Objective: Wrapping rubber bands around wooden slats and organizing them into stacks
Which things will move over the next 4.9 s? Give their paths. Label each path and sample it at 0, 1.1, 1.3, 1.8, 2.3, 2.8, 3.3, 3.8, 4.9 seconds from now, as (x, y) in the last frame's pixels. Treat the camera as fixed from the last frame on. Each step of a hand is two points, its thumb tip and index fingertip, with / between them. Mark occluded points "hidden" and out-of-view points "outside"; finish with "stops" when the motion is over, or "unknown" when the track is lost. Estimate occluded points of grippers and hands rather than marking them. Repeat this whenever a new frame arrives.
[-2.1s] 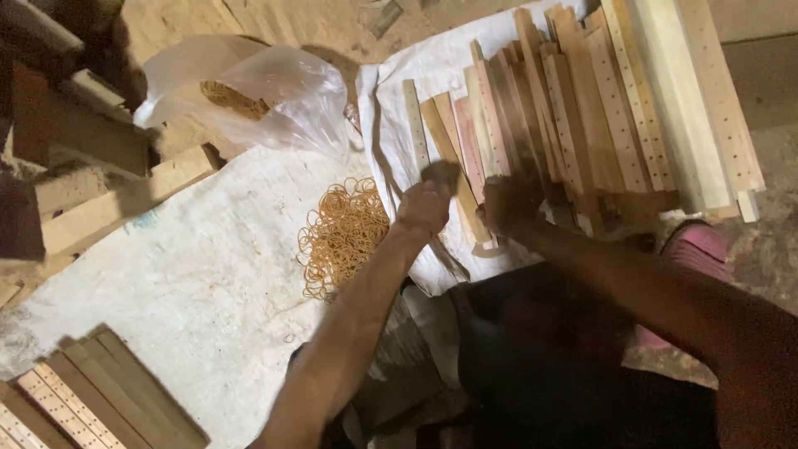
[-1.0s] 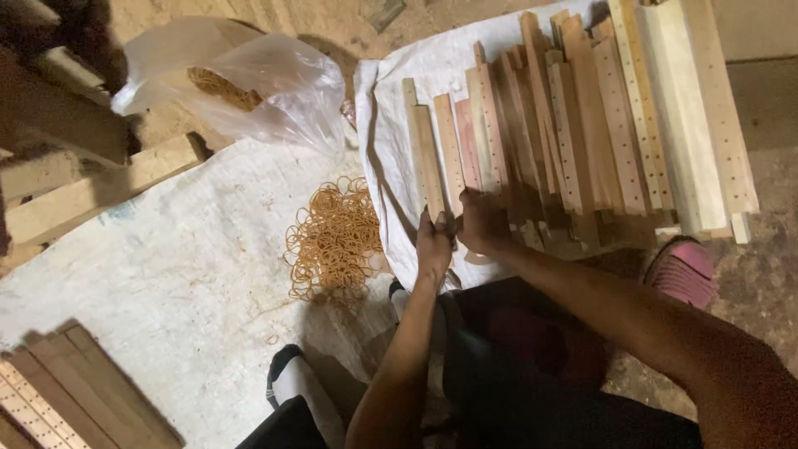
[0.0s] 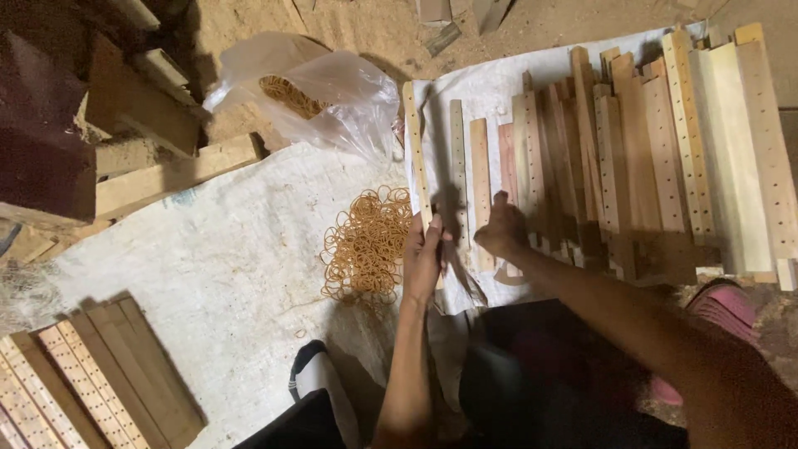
pair of drilled wooden slats: (419, 168) (338, 195) (323, 180) (229, 224) (179, 298) (307, 281) (294, 308) (278, 318) (283, 268)
left hand: (436, 217)/(441, 213) (364, 265)/(381, 235) (359, 266)/(368, 236) (283, 267)/(305, 237) (223, 309)/(231, 261) (310, 306)/(281, 271) (340, 308)/(318, 300) (321, 304)/(303, 313) (311, 255)/(309, 277)
right hand: (479, 232)/(496, 201) (390, 267)/(393, 255) (383, 272)/(379, 245) (339, 304)/(326, 254) (322, 308)/(308, 258) (328, 281)/(320, 233) (298, 315)/(267, 295) (275, 333)/(247, 301) (391, 220)/(387, 214)

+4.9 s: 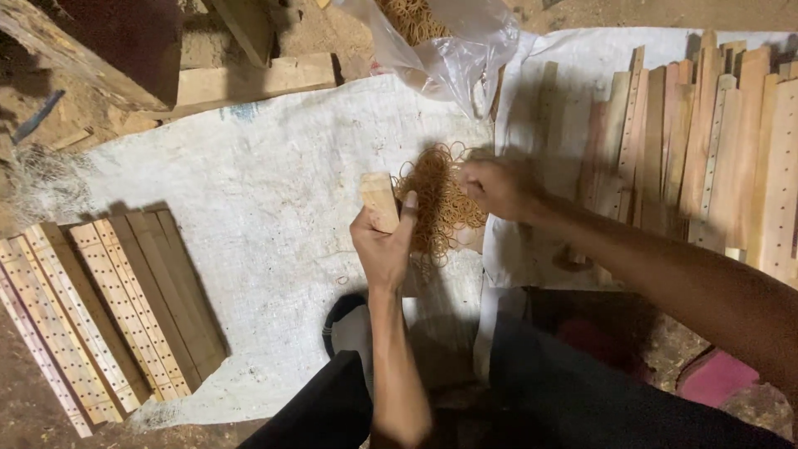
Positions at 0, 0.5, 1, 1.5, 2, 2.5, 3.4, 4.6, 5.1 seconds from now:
pair of drilled wooden slats: (380, 205) (384, 197) (430, 212) (440, 249) (418, 237) (405, 259) (436, 241) (468, 233) (456, 238)
tan rubber band: hidden (461, 194) (442, 167) (445, 194) (449, 226) (401, 269) hidden hidden hidden
left hand: (412, 197)/(405, 219) (418, 193)/(408, 214) (461, 219)/(445, 205) (468, 243)/(455, 227) (463, 249)/(454, 240) (430, 227)/(428, 237) (464, 235)/(446, 226) (482, 249)/(430, 191) (477, 269)/(469, 266)
right hand: (469, 184)/(466, 178) (466, 208)/(465, 206) (457, 175)/(456, 175) (449, 227)/(450, 233) (486, 248)/(469, 236) (520, 278)/(489, 280) (459, 268)/(439, 216) (466, 226)/(464, 188) (463, 269)/(448, 219)

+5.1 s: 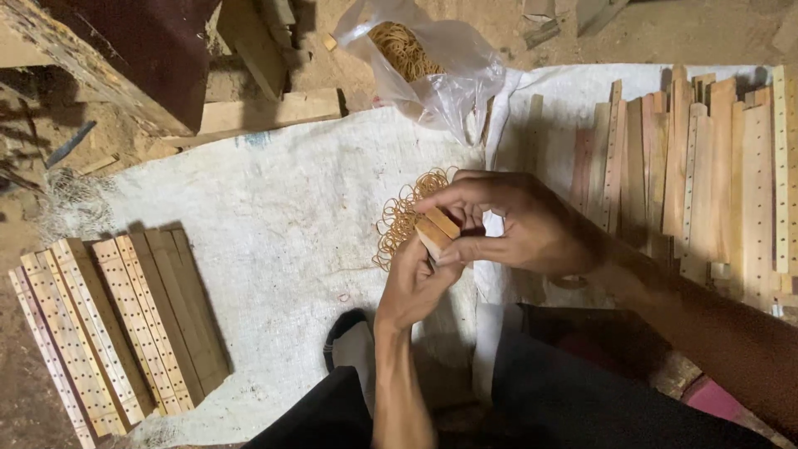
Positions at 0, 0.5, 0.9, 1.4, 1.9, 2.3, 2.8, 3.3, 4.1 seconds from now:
pair of drilled wooden slats: (438, 233) (423, 221) (384, 222) (384, 216) (425, 215) (424, 218) (403, 261) (400, 239) (444, 219)
tan rubber band: hidden hidden hidden (462, 211) (431, 180) (427, 204) (397, 233) (406, 219) (445, 210)
left hand: (460, 265)/(452, 263) (461, 229)/(445, 239) (406, 217)/(400, 234) (409, 217)/(400, 235) (451, 223)/(421, 200) (451, 223)/(426, 196) (401, 209)/(381, 190) (417, 219)/(375, 205) (465, 230)/(444, 206)
right hand: (441, 254)/(427, 210) (434, 237)/(419, 180) (460, 215)/(467, 216) (466, 225)/(468, 223) (447, 191)/(449, 184) (447, 218)/(450, 219) (439, 274)/(465, 282) (442, 220)/(420, 171) (447, 226)/(437, 198)

